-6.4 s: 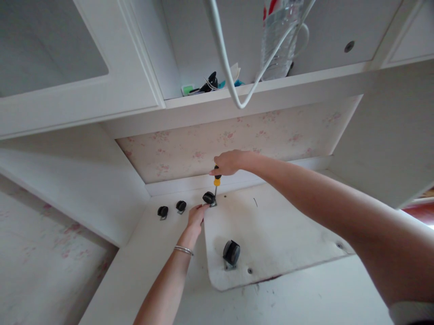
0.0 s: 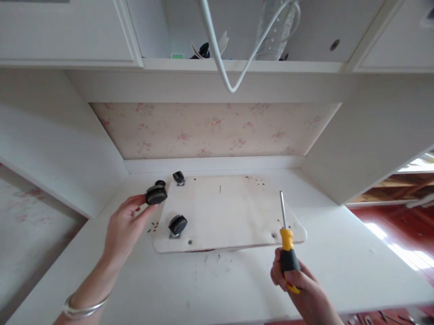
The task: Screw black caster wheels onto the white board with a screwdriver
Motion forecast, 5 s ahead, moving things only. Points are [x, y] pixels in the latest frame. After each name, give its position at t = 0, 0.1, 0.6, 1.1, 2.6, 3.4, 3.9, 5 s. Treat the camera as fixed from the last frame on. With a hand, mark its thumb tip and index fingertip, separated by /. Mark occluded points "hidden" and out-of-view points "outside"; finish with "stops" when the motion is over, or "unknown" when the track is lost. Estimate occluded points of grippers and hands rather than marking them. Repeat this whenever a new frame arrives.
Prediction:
yellow and black screwdriver: [287, 238] [292, 238] [308, 232] [290, 195] [286, 194] [288, 195] [306, 199] hidden
black caster wheel: hidden [186, 202] [261, 179] [265, 175] [264, 176] [264, 176] [264, 176] [260, 177]
right hand: [285, 269]/[276, 261] [291, 267]/[283, 259] [315, 246]/[306, 253] [293, 204]/[295, 213] [293, 202]/[294, 208] [296, 203]/[294, 207] [313, 208]/[314, 216] unknown

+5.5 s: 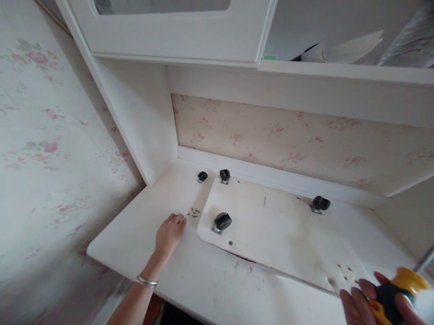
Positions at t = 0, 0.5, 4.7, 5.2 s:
left hand: [184, 219]/[184, 221] [186, 213]/[187, 214] [286, 227]/[289, 228] [293, 233]/[293, 231]

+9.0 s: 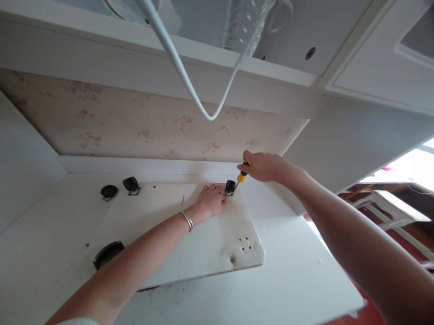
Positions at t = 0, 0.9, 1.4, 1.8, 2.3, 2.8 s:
right hand: [239, 165]/[244, 162] [239, 170]/[242, 162] [236, 166]/[243, 161] [237, 170]/[241, 167] [239, 170]/[247, 166] [239, 174]/[242, 166]

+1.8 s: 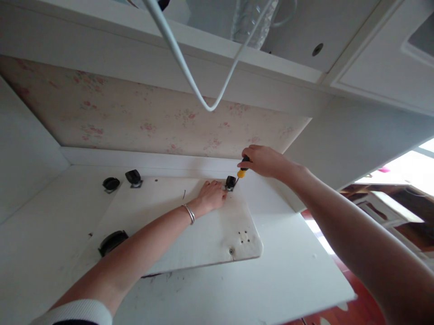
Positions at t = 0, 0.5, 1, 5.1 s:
left hand: [226, 195]/[224, 199] [226, 195]/[224, 198] [226, 195]/[224, 198] [63, 268]/[62, 269]

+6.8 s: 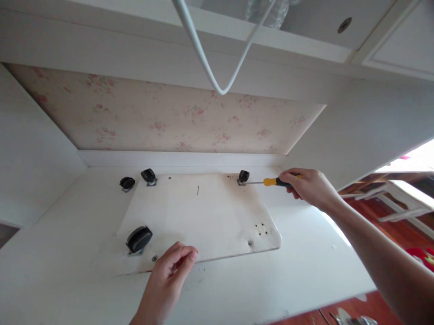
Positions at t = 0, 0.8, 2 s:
right hand: [282, 176]/[279, 182] [271, 166]/[274, 176] unknown

